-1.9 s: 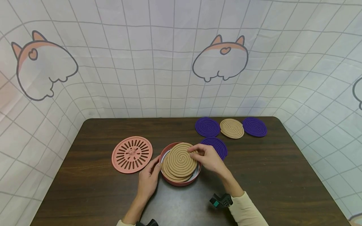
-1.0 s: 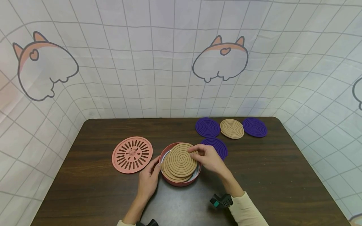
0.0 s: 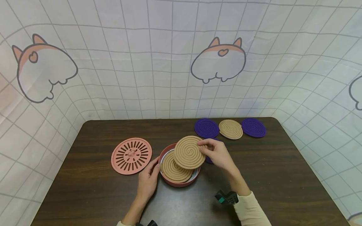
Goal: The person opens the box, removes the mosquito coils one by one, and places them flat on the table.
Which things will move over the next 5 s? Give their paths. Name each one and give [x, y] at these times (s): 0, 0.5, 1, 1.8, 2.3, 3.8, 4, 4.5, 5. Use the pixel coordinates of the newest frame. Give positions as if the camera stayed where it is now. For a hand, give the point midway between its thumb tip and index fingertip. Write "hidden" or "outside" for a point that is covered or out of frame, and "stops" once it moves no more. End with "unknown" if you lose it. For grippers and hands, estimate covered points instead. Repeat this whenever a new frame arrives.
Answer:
tan spiral mosquito coil: [190, 152] [200, 146] [210, 141] [224, 139] [231, 139] [243, 147] [244, 148] [242, 150] [242, 151]
right hand: [197, 145] [207, 140] [217, 136] [231, 135] [238, 136] [249, 143] [250, 144] [248, 149] [247, 149]

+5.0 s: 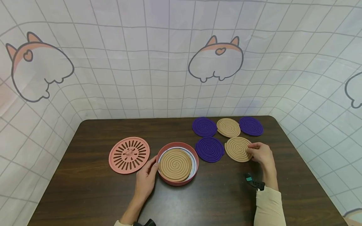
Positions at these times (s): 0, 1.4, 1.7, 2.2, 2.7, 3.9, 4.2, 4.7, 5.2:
right hand: [245, 148] [245, 140] [242, 137] [239, 134] [232, 133] [213, 136] [208, 137] [201, 140] [194, 144]

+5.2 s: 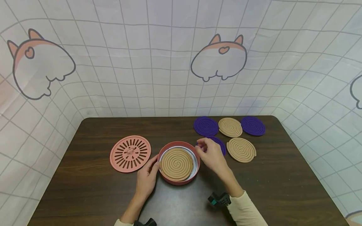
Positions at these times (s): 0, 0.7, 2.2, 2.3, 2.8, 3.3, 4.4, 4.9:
right hand: [196, 144] [188, 150] [185, 154] stops

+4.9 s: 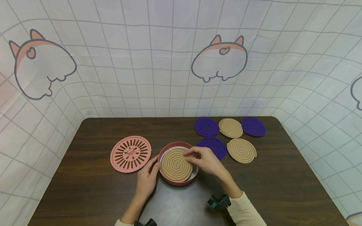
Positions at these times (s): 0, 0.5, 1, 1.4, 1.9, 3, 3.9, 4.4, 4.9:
tan spiral mosquito coil: [176, 165] [176, 165] [177, 164] [180, 162] [184, 157] [199, 144] [208, 140] [211, 139] [211, 139]
right hand: [185, 156] [185, 156] [186, 155] [187, 152] [191, 148] [208, 138] [217, 135] [221, 133] [221, 133]

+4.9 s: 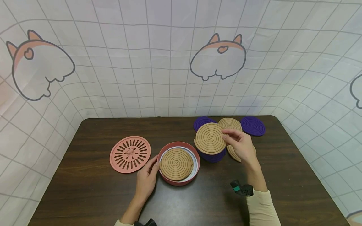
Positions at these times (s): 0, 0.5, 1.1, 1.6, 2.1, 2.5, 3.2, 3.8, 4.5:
tan spiral mosquito coil: [210, 138] [210, 138] [210, 139] [213, 138] [225, 134] [235, 132] [252, 132] [259, 133] [263, 138]
right hand: [220, 133] [220, 133] [219, 133] [222, 133] [234, 130] [244, 130] [261, 130] [268, 133] [270, 139]

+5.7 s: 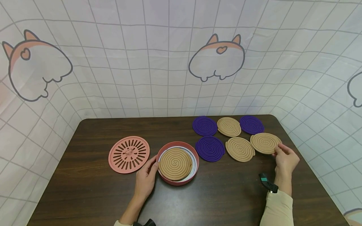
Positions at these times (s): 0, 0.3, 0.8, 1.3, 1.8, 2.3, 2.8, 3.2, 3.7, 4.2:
right hand: [271, 144] [271, 146] [271, 148] [276, 150] [278, 150] [278, 149] [275, 144] [272, 142] [269, 141] [266, 139]

